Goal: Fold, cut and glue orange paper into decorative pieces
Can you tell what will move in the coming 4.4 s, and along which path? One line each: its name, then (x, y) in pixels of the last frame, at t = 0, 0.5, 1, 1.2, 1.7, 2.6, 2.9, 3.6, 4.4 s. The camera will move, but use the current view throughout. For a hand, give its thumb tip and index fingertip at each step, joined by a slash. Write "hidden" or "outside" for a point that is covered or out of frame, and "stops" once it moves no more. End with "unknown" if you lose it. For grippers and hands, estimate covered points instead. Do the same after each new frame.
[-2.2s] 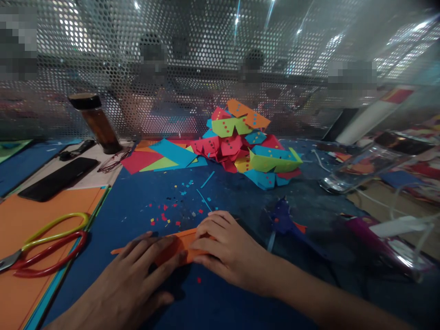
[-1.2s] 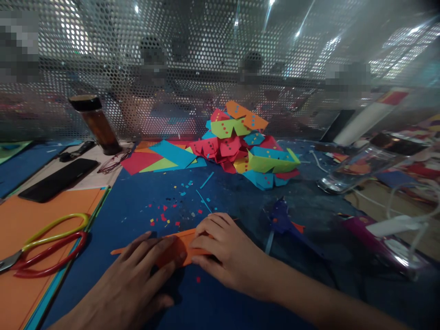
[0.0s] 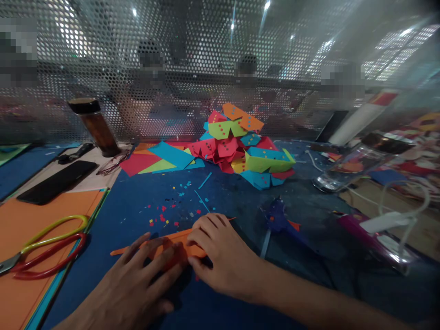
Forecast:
left hand: (172, 297)/(188, 262) (175, 299)/(189, 264) (172, 297)/(186, 267) (170, 298)/(183, 267) (166, 301)/(181, 265) (154, 298)/(173, 275) (151, 296)/(172, 275) (151, 289)/(171, 277) (156, 285)/(167, 279)
right hand: (192, 258)/(191, 248) (196, 256)/(190, 247) (203, 254)/(190, 247) (205, 253)/(190, 246) (211, 252)/(191, 247) (218, 254)/(192, 250) (217, 254)/(192, 250) (198, 231)/(195, 231) (195, 227)/(196, 229)

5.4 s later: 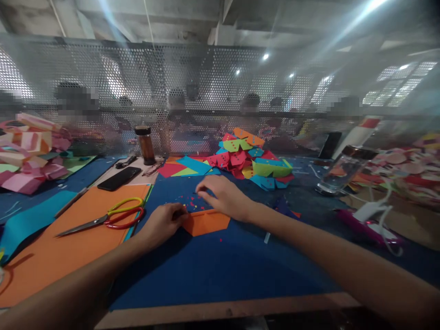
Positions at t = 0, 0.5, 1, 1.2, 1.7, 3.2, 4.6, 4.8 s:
folded orange paper piece: (201, 222) (200, 220) (199, 219) (199, 218) (197, 201) (198, 218) (186, 200) (181, 197)
scissors with red and yellow handles: (111, 217) (108, 218) (112, 186) (157, 171) (244, 183) (228, 199) (226, 204) (226, 210)
right hand: (199, 194)/(197, 196) (111, 222)/(119, 214) (116, 203)/(123, 189) (152, 184)/(158, 180) (231, 194)/(231, 191) (212, 208)/(224, 204) (215, 216)/(223, 214) (220, 222)/(232, 222)

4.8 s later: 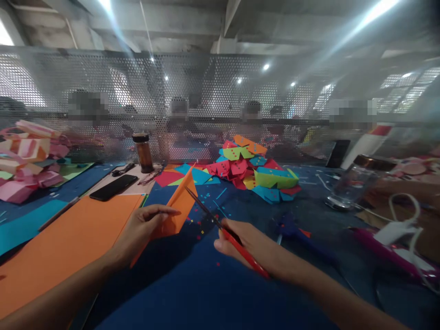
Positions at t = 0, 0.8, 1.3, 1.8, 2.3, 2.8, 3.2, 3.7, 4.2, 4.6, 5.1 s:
folded orange paper piece: (173, 212) (175, 209) (169, 207) (177, 214) (180, 216) stops
scissors with red and yellow handles: (223, 229) (229, 239) (229, 236) (224, 241) (224, 241) stops
left hand: (171, 212)/(176, 212) (168, 211)/(174, 212) (165, 207)/(171, 208) (170, 214)/(176, 217) (171, 218)/(179, 221) stops
right hand: (215, 244)/(230, 245) (222, 252)/(239, 258) (223, 249)/(240, 255) (218, 255)/(231, 260) (218, 255)/(234, 261) (220, 255)/(235, 261) (219, 255)/(234, 262) (220, 255)/(234, 263) (221, 254)/(233, 263) (221, 253)/(234, 263) (226, 253)/(236, 265)

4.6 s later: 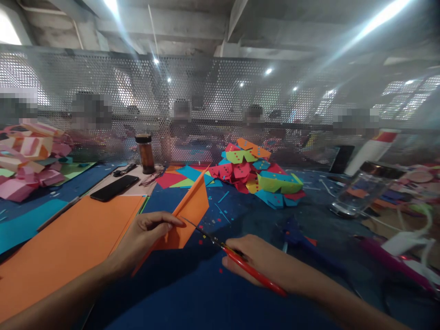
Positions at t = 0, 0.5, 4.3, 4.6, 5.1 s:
folded orange paper piece: (183, 221) (183, 221) (201, 253) (198, 257) (198, 262)
scissors with red and yellow handles: (228, 249) (227, 251) (119, 231) stops
left hand: (172, 222)/(180, 225) (173, 221)/(181, 225) (195, 248)/(195, 258) (195, 248)/(194, 245) (189, 252)/(194, 258)
right hand: (224, 260)/(238, 271) (229, 260)/(240, 273) (216, 257)/(215, 264) (218, 261)/(214, 264) (215, 269)/(213, 270)

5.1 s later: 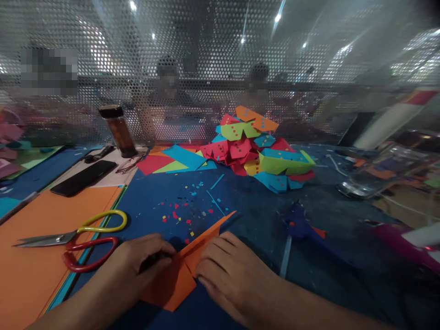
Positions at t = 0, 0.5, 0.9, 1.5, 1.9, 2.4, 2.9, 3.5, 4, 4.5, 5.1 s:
folded orange paper piece: (181, 270) (183, 265) (183, 263) (186, 260) stops
left hand: (171, 256)/(178, 262) (165, 254)/(179, 261) (165, 258)/(177, 272) (173, 253)/(177, 268) (175, 256)/(179, 265) (178, 253)/(180, 265) (180, 252)/(181, 262) (179, 256)/(182, 266) (180, 259)/(184, 265) (178, 261)/(186, 269) (178, 263)/(182, 272)
right hand: (202, 279)/(199, 279) (199, 278)/(197, 276) (198, 271)/(198, 273) (201, 267)/(202, 272) (202, 265)/(203, 271) (197, 267)/(203, 270) (202, 261)/(207, 269) (204, 262)/(205, 268) stops

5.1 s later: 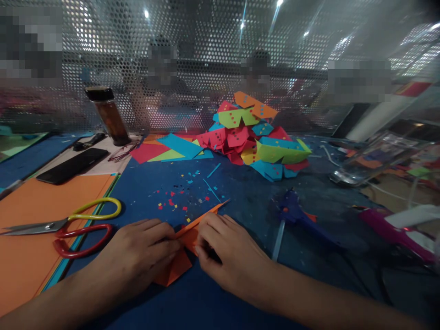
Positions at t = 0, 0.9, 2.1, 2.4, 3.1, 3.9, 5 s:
left hand: (174, 246)/(179, 255) (175, 248)/(177, 258) (172, 244)/(175, 257) (173, 247)/(176, 257) (174, 247)/(177, 256) (171, 242)/(185, 237) (170, 240)/(182, 237)
right hand: (203, 243)/(202, 249) (201, 244)/(202, 249) (203, 256)/(194, 260) (207, 259)/(202, 266) (209, 253)/(198, 259) (200, 253)/(185, 249) (202, 256)/(187, 252)

